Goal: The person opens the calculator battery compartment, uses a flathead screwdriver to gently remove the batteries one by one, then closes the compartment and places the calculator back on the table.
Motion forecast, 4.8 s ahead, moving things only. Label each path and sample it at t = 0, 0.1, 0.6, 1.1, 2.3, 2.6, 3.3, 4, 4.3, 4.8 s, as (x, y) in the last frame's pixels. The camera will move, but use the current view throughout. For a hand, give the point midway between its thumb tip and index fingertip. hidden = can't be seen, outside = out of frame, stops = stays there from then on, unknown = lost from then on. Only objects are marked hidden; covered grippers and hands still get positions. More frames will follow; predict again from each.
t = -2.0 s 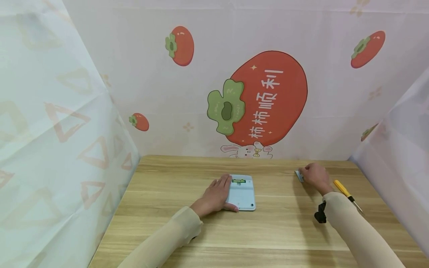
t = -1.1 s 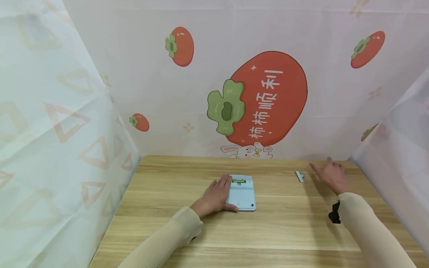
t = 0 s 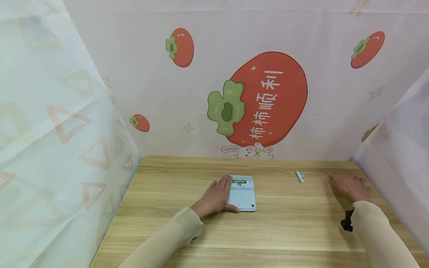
yellow-handled screwdriver: (344, 189) (344, 189) (344, 189) (344, 189) (339, 183) (338, 183) (339, 182) (346, 178) (347, 174) (345, 170)
right hand: (338, 174) (339, 175) (343, 182) (340, 185) (338, 182) (339, 182) (341, 184) (347, 183) (347, 180) (343, 175)

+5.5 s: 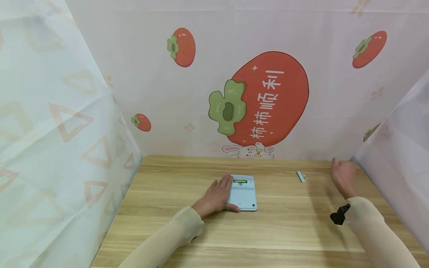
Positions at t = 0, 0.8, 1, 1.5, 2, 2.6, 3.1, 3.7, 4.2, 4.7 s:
yellow-handled screwdriver: (333, 173) (318, 178) (314, 177) (302, 176) (291, 177) (280, 175) (273, 174) (267, 174) (262, 173) (258, 173)
right hand: (337, 167) (328, 161) (325, 162) (315, 162) (304, 164) (295, 163) (288, 163) (280, 161) (275, 160) (269, 158)

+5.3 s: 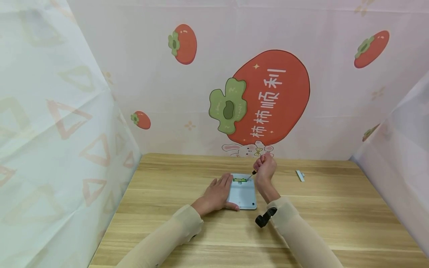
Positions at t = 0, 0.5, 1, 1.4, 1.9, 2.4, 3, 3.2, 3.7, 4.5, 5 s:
right hand: (263, 156) (251, 157) (249, 158) (247, 155) (247, 158) (251, 157) (259, 158) (265, 159) (260, 158) (260, 158) (268, 161)

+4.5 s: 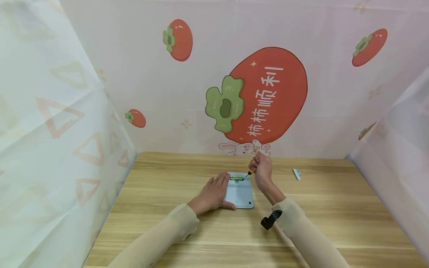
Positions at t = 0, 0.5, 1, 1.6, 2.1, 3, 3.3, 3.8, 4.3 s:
yellow-handled screwdriver: (250, 172) (255, 173) (257, 174) (258, 175) (258, 175) (258, 174) (258, 173) (260, 172) (265, 176)
right hand: (257, 157) (265, 160) (269, 163) (271, 166) (271, 166) (271, 163) (271, 162) (271, 158) (270, 158)

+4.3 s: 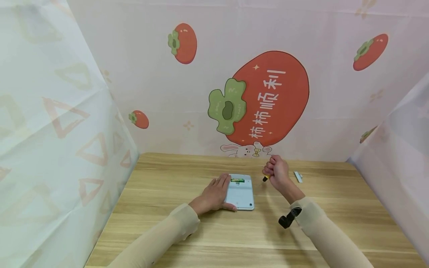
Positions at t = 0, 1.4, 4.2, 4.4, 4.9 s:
yellow-handled screwdriver: (267, 178) (311, 192) hidden hidden hidden
right hand: (271, 160) (296, 166) unknown

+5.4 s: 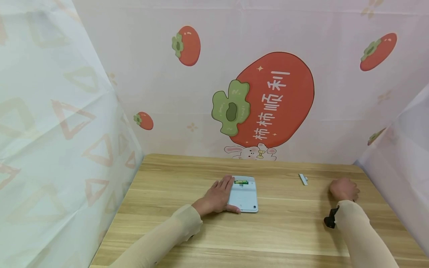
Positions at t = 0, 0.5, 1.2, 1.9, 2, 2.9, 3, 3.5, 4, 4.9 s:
right hand: (343, 185) (344, 184) (344, 183) (334, 175) (333, 174) (323, 169) (322, 169) (313, 168) (302, 169) (280, 169)

